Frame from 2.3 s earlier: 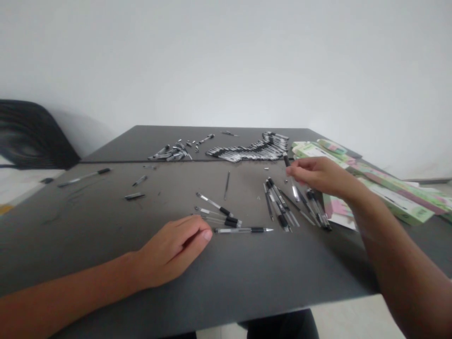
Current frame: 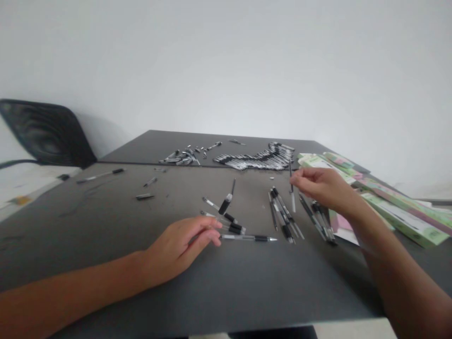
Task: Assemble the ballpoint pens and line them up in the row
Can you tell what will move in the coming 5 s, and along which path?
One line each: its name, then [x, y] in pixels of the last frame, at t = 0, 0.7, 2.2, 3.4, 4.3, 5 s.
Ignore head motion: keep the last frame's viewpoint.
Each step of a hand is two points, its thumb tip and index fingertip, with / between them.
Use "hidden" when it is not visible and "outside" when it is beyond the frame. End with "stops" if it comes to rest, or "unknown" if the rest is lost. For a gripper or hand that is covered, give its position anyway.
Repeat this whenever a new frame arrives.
clear pen barrel with black grip: [224, 208] [208, 192] [223, 213] [221, 217] [219, 215] [214, 212]
thin ink refill: [292, 187] hidden [211, 158] [230, 157] [222, 184] hidden
left hand: [211, 232]/[219, 232] [205, 207]/[208, 216] [209, 229]/[211, 237] [208, 232]/[211, 241] [208, 230]/[211, 239] [206, 229]/[210, 238]
right hand: [289, 180]/[294, 188] [250, 201]/[258, 198] [243, 163]/[242, 160] [251, 164]/[252, 164] [230, 189]/[230, 179] [293, 192]/[292, 191]

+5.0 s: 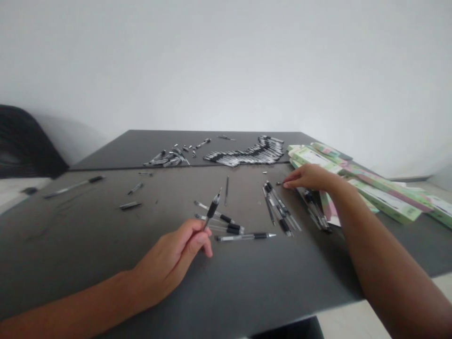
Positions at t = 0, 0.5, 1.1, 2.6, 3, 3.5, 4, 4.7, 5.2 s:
clear pen barrel with black grip: [210, 215] [214, 218] [215, 219] [224, 223] [224, 225] [221, 223] [218, 219] [212, 225] [213, 221]
silver cone pen tip: [278, 184] [274, 182] [274, 174] [242, 202] [240, 209] [233, 204] [234, 196] [231, 199] [225, 197]
left hand: [203, 234]/[208, 243] [204, 235]/[208, 248] [205, 236]/[209, 251] [209, 239]/[210, 251] [209, 240]/[212, 248] [208, 238]/[209, 252] [208, 239]/[214, 252] stops
right hand: [287, 185]/[285, 184] [275, 187]/[272, 183] [272, 176]/[272, 178] [244, 205]/[236, 199] [241, 213]/[232, 204] [226, 208]/[219, 200] [218, 216]/[206, 193] [210, 211]/[210, 202] [217, 201]/[214, 190]

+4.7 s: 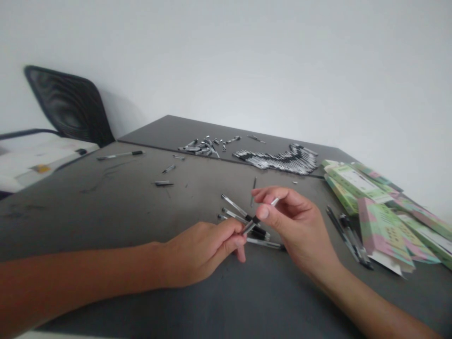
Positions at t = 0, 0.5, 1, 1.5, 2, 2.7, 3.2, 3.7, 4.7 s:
clear pen barrel with black grip: [251, 224] [252, 220] [250, 225] [250, 221] [249, 218] [232, 205] [223, 200] [220, 194] [227, 200]
silver cone pen tip: [274, 202] [268, 199] [269, 201] [263, 198] [263, 195] [239, 174] [234, 183] [229, 177] [240, 184]
left hand: [243, 238]/[244, 253] [241, 238]/[244, 254] [242, 240]/[245, 255] [241, 240]/[243, 257] [242, 237]/[240, 255] [234, 220]/[237, 220] [223, 217]/[216, 222] [227, 202]/[218, 217] [231, 206]/[224, 219]
right hand: [260, 210]/[258, 201] [269, 201]/[265, 189] [256, 205]/[250, 200] [260, 203]/[249, 197] [269, 193]/[263, 186] [311, 207]/[308, 202] [326, 211]/[325, 209] [342, 215]/[338, 209] [321, 194]/[320, 193]

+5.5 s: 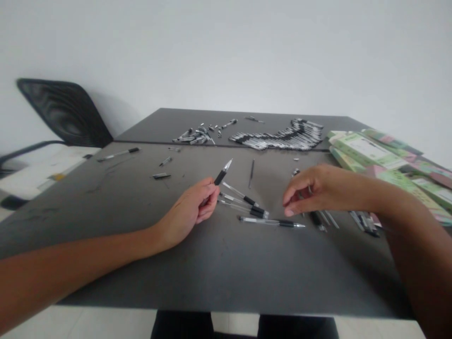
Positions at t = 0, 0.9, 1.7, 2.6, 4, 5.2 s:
clear pen barrel with black grip: [218, 182] [228, 196] [231, 207] hidden [233, 205] [234, 210]
silver cone pen tip: [228, 165] [247, 183] [249, 198] hidden [254, 196] hidden
clear pen cap with black clip: hidden hidden hidden hidden [262, 194] [255, 202]
left hand: [216, 187]/[210, 203] [223, 198]/[220, 215] [226, 220]/[217, 226] [229, 221]/[225, 226] [227, 206]/[232, 222] [230, 211]/[229, 230]
right hand: [285, 212]/[285, 208] [268, 185]/[290, 193] [204, 140]/[203, 142] [201, 138]/[203, 140] [270, 194]/[253, 183] [258, 205]/[248, 197]

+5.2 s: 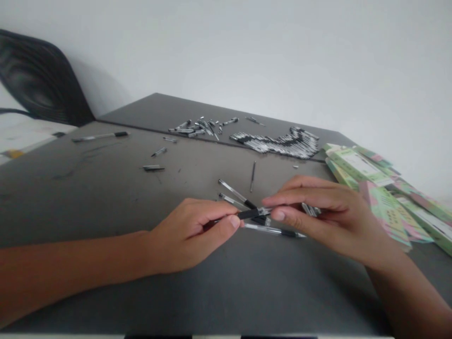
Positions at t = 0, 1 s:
left hand: [238, 218]/[232, 238] [237, 214]/[238, 229]
right hand: [274, 214]/[262, 204] [264, 208]/[256, 202]

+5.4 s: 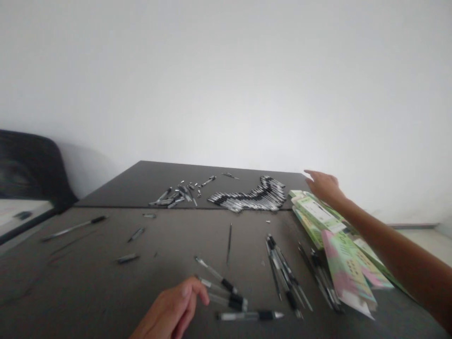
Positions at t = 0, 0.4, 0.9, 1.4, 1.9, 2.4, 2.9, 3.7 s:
clear pen barrel with black grip: hidden hidden hidden [323, 275] [323, 275] [319, 275] [296, 257] [235, 306]
left hand: [193, 279]/[208, 305] [192, 282]/[203, 303] [192, 277]/[201, 297] [193, 280]/[200, 299] [201, 287]/[206, 306] [203, 292]/[204, 306] [211, 305]/[205, 323] [222, 329]/[228, 333]
right hand: [307, 177]/[305, 171] [303, 252]/[305, 251] [302, 259]/[300, 254] [321, 268]/[318, 265] [316, 273]/[322, 273] [313, 276]/[327, 281] [291, 255]/[300, 263] [263, 310]/[254, 276]

